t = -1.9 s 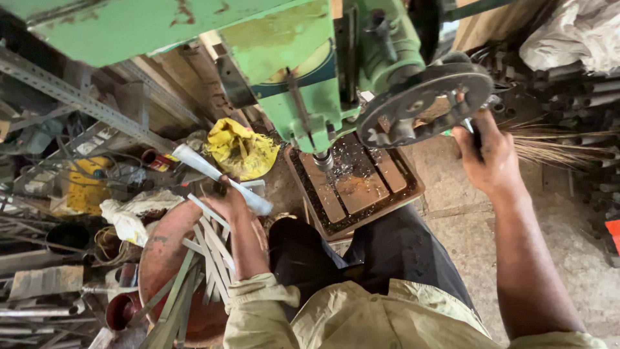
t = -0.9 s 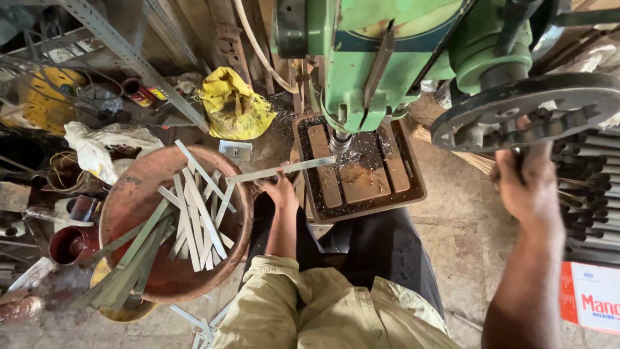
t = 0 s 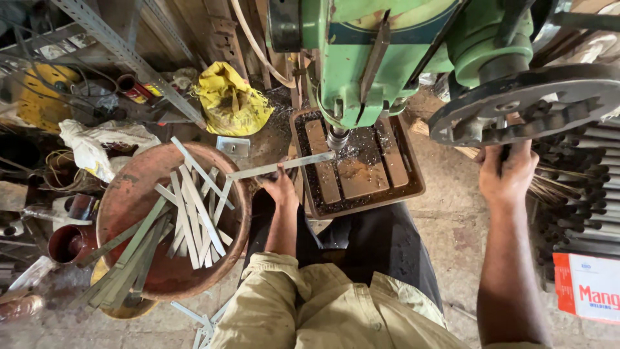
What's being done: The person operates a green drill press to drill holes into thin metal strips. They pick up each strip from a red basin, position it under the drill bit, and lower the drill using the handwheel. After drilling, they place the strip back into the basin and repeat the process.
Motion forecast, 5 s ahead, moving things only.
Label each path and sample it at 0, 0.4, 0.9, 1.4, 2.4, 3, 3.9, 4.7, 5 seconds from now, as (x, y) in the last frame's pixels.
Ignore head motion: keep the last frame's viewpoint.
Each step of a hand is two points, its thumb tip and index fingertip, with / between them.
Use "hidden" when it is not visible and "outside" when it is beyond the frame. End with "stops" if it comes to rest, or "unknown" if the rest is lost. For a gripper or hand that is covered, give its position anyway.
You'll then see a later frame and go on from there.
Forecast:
thin flat metal strip: (281, 166) (283, 166) (282, 166) (281, 166) (282, 168) (284, 163) (199, 291) hidden hidden
thin flat metal strip: (202, 210) (202, 210) (202, 210) (202, 210) (202, 210) (202, 210) (202, 210) (190, 212) (223, 183)
spoked drill press feed handle: (545, 19) (542, 22) (534, 26) (524, 17) (513, 9) (528, 11) outside outside (552, 7)
left hand: (281, 163)/(258, 164) (282, 158)/(277, 157) (300, 158)/(296, 158) (298, 159)/(295, 159) (301, 160)/(286, 155) (296, 156)/(289, 156) (197, 260)/(191, 268) (197, 204)/(193, 201) (240, 175)/(226, 163)
right hand: (495, 135)/(507, 115) (492, 133)/(508, 111) (491, 136)/(505, 111) (488, 133)/(506, 101) (486, 129)/(507, 92) (484, 123)/(507, 91) (524, 162)/(511, 159) (520, 158)/(522, 142) (526, 158)/(522, 150)

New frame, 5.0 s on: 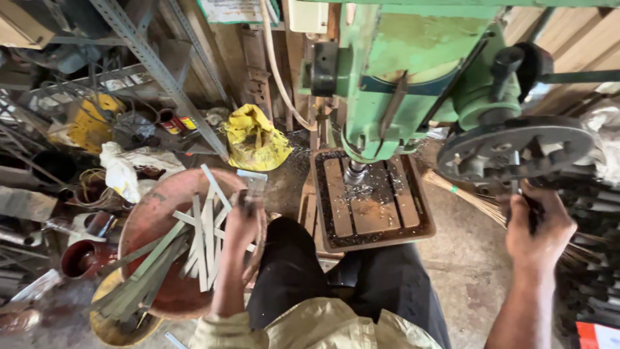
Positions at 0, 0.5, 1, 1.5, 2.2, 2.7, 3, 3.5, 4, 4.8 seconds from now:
thin flat metal strip: (242, 206) (291, 213) (296, 207) stops
spoked drill press feed handle: (533, 73) (520, 73) (513, 75) (523, 74) (521, 78) (513, 76) (513, 76) (514, 77) (509, 77) (513, 80)
left hand: (257, 201)/(245, 189) (316, 197)/(305, 194) (325, 199)/(303, 203) (327, 197)/(302, 198) (327, 196)/(305, 200) (325, 198)/(301, 200) (325, 198)/(301, 201) (317, 198)/(302, 199) stops
right hand: (521, 198)/(518, 190) (510, 170)/(513, 154) (504, 170)/(498, 177) (506, 172)/(509, 139) (497, 169)/(495, 154) (490, 167)/(499, 148) (490, 161)/(498, 144) (487, 161)/(499, 146) stops

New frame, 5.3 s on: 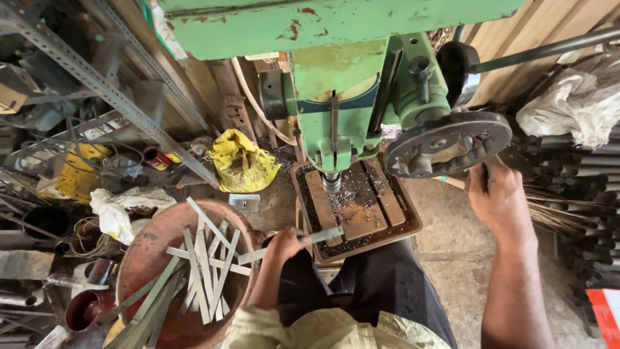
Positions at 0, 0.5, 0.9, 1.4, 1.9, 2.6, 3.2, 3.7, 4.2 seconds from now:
thin flat metal strip: (291, 245) (264, 203) (286, 212) (287, 215) stops
left hand: (303, 235)/(301, 231) (259, 208)/(235, 209) (281, 213)/(264, 215) (282, 217)/(270, 214) (281, 217)/(267, 217) (276, 222)/(266, 227) (305, 210)/(294, 207) stops
right hand: (476, 165)/(475, 166) (473, 164)/(471, 167) (472, 166)/(469, 149) (472, 164)/(469, 143) (470, 163)/(467, 145) (460, 163)/(463, 145) (463, 168)/(463, 153) (461, 160)/(466, 147) (461, 157)/(462, 150)

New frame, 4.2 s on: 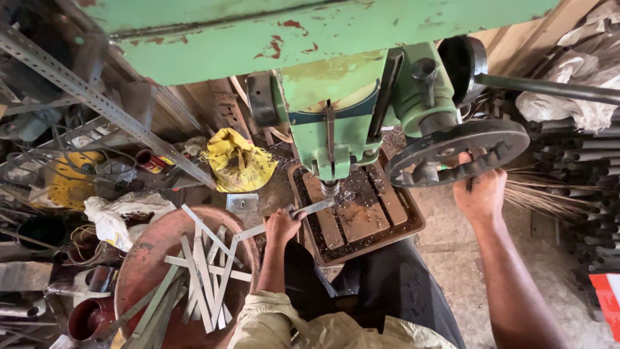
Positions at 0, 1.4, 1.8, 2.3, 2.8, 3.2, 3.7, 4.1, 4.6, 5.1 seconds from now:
thin flat metal strip: (286, 219) (284, 219) (284, 214) (284, 218) (257, 257) outside hidden hidden hidden hidden
thin flat metal strip: (224, 281) (224, 281) (224, 281) (224, 281) (224, 281) (224, 281) (223, 279) (258, 242) (288, 225) (290, 218)
spoked drill press feed handle: (468, 71) (468, 68) (467, 66) (465, 66) (437, 56) (440, 60) (475, 53) (473, 65) (466, 69) (471, 69)
left hand: (306, 213)/(294, 211) (303, 210)/(283, 212) (304, 205)/(283, 210) (304, 207)/(287, 210) (260, 251)/(255, 253) (209, 321)/(196, 319) (236, 263)/(227, 259) (263, 234)/(264, 229) (309, 211)/(295, 210) (313, 210)/(295, 210)
right hand: (463, 156)/(464, 148) (461, 153)/(465, 150) (460, 150)/(464, 148) (469, 164)/(468, 158) (476, 153)/(478, 174) (492, 155)/(494, 186) (486, 154)/(485, 177) (479, 161)/(480, 180) (479, 164)/(477, 175) (477, 163)/(476, 171)

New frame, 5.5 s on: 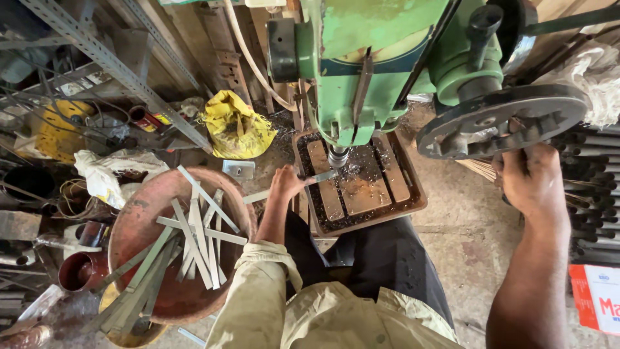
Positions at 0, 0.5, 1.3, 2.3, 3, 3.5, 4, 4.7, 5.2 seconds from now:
spoked drill press feed handle: (515, 33) (518, 36) (516, 28) (518, 35) (514, 36) (510, 39) (502, 38) (499, 35) (498, 36)
right hand: (506, 136)/(499, 149) (493, 136)/(489, 136) (503, 139)/(496, 146) (484, 131)/(480, 134) (485, 132)/(483, 135) (484, 135)/(485, 125) (483, 132)/(489, 124) (482, 131)/(488, 119) (483, 131)/(482, 134)

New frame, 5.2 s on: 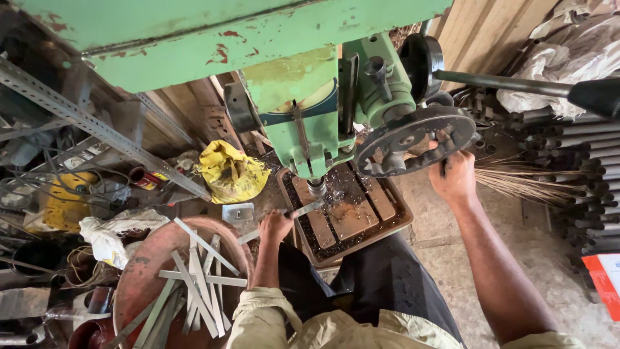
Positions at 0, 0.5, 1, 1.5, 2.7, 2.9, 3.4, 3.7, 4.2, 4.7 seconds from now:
thin flat metal strip: (280, 221) (280, 221) (281, 221) (239, 203) (280, 222) (281, 223) (280, 223) (281, 222) (279, 223) (281, 228)
left hand: (297, 211)/(281, 220) (296, 211)/(281, 218) (297, 213)/(282, 219) (253, 214)/(242, 212) (278, 221)/(266, 221) (280, 221)/(267, 221) (278, 220)/(265, 219) (279, 223)/(268, 222) stops
right hand: (433, 147)/(435, 149) (431, 145)/(434, 137) (429, 145)/(431, 137) (462, 154)/(461, 151) (454, 158)/(455, 170) (454, 158)/(455, 169) (450, 158)/(450, 168) (441, 156)/(438, 148) (455, 158)/(453, 165) (438, 156)/(439, 154)

